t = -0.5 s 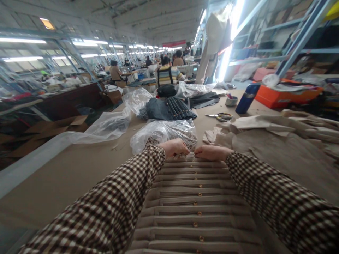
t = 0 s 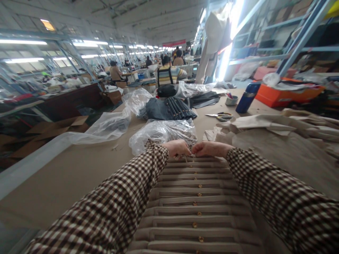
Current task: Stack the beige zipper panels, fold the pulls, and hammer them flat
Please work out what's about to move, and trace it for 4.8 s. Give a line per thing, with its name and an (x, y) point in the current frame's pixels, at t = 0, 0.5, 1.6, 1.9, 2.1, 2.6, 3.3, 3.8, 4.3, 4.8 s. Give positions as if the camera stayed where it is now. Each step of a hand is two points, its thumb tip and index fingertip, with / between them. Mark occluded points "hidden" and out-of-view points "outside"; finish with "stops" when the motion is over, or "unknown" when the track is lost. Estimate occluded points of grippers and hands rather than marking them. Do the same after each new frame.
bunch of beige zipper pulls: (185, 157) (186, 154) (184, 149) (184, 148) (185, 153) (186, 157) (185, 157) (184, 155) (181, 154) (184, 162)
left hand: (192, 155)/(187, 156) (189, 156)/(186, 157) (189, 141)/(188, 145) (188, 141)/(187, 145) (191, 148)/(189, 152) (189, 158)/(186, 160) (187, 161)/(185, 161) (188, 152)/(185, 157) (186, 149)/(183, 154) (188, 161)/(183, 163)
right hand: (196, 157)/(192, 157) (198, 157)/(194, 157) (186, 148)/(189, 148) (193, 142)/(198, 141) (191, 150)/(192, 147) (196, 158)/(194, 160) (198, 160)/(194, 162) (192, 154)/(191, 156) (186, 149)/(192, 152) (193, 163)/(191, 166)

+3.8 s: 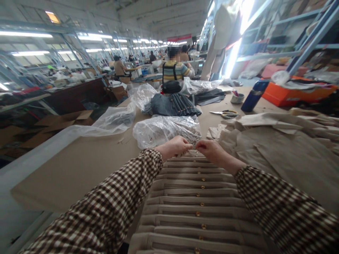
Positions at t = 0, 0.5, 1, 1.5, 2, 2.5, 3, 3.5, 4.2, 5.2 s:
bunch of beige zipper pulls: (188, 150) (186, 149) (188, 156) (189, 156) (184, 154) (188, 157) (191, 160) (193, 161) (188, 158) (193, 158)
left hand: (192, 147)/(189, 152) (190, 144)/(188, 149) (192, 156)/(187, 157) (192, 157)/(189, 161) (189, 146)/(186, 152) (193, 147)/(190, 153) (200, 155)/(195, 160) (195, 164)/(193, 166) (192, 160)/(187, 163) (197, 152)/(194, 155)
right hand: (197, 149)/(195, 151) (191, 143)/(196, 147) (197, 158)/(195, 160) (198, 159)/(195, 161) (188, 156)/(189, 159) (193, 149)/(197, 149) (198, 157)/(198, 158) (205, 164)/(201, 167) (201, 162)/(199, 165) (205, 152)/(210, 152)

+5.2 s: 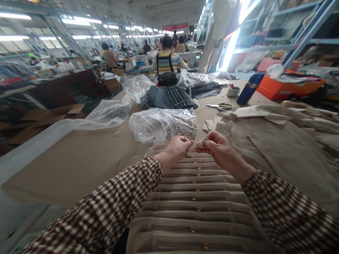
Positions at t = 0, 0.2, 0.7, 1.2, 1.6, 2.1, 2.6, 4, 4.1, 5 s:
bunch of beige zipper pulls: (190, 149) (191, 153) (190, 158) (189, 158) (186, 156) (187, 157) (183, 165) (187, 161) (186, 161) (188, 167)
left hand: (194, 142)/(191, 146) (198, 148)/(196, 152) (192, 159)/(188, 161) (189, 160)/(186, 162) (186, 158)/(185, 162) (198, 162)/(200, 158) (199, 158)/(195, 162) (193, 154)/(193, 160) (194, 152)/(195, 159) (206, 154)/(198, 163)
right hand: (201, 142)/(206, 142) (201, 151)/(199, 149) (201, 160)/(197, 162) (201, 161)/(197, 163) (200, 159)/(198, 162) (188, 154)/(190, 156) (199, 158)/(202, 160) (190, 163)/(191, 162) (188, 163)/(190, 161) (200, 159)/(199, 161)

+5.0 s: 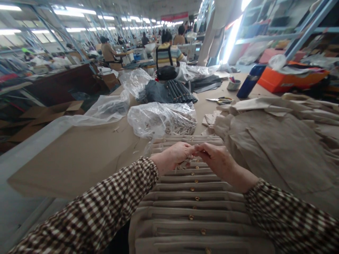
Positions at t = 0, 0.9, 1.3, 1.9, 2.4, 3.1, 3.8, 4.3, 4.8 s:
bunch of beige zipper pulls: (187, 159) (191, 165) (189, 165) (182, 161) (183, 164) (185, 169) (183, 170) (184, 169) (186, 171)
left hand: (204, 146)/(197, 155) (191, 165)/(188, 167) (189, 165)/(187, 168) (193, 147)/(191, 155) (191, 154)/(189, 158) (187, 169)/(182, 173) (181, 169)/(179, 173) (185, 169)/(182, 173) (187, 169)/(183, 174)
right hand: (198, 151)/(197, 153) (203, 166)/(198, 168) (201, 164)/(199, 168) (187, 163)/(188, 164) (194, 160)/(195, 163) (199, 171)/(197, 176) (198, 170)/(197, 175) (194, 170)/(191, 172) (199, 172)/(196, 175)

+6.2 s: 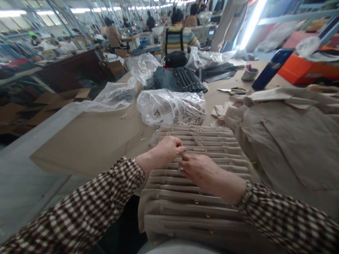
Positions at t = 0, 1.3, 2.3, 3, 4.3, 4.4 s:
bunch of beige zipper pulls: (180, 155) (198, 168) (191, 165) stops
left hand: (185, 148)/(181, 153) (204, 167)/(197, 170) (204, 143)/(203, 156) (206, 156)/(201, 161) (191, 169)/(186, 175) (193, 167)/(187, 173)
right hand: (182, 171)/(184, 173) (208, 167)/(206, 172) (193, 163)/(192, 159) (206, 156)/(210, 156) (205, 173)/(205, 179) (203, 172)/(204, 178)

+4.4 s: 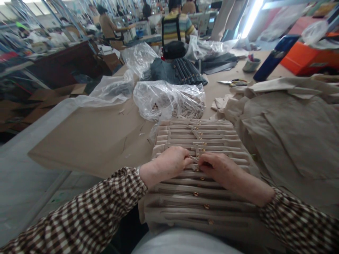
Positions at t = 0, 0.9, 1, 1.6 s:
bunch of beige zipper pulls: (190, 161) (191, 175) (193, 177) (197, 175)
left hand: (192, 160)/(187, 166) (205, 169)/(197, 175) (205, 173)/(199, 179) (203, 175)/(193, 181)
right hand: (203, 165)/(203, 171) (206, 171)/(208, 172) (206, 174)/(203, 174) (208, 176)/(204, 181)

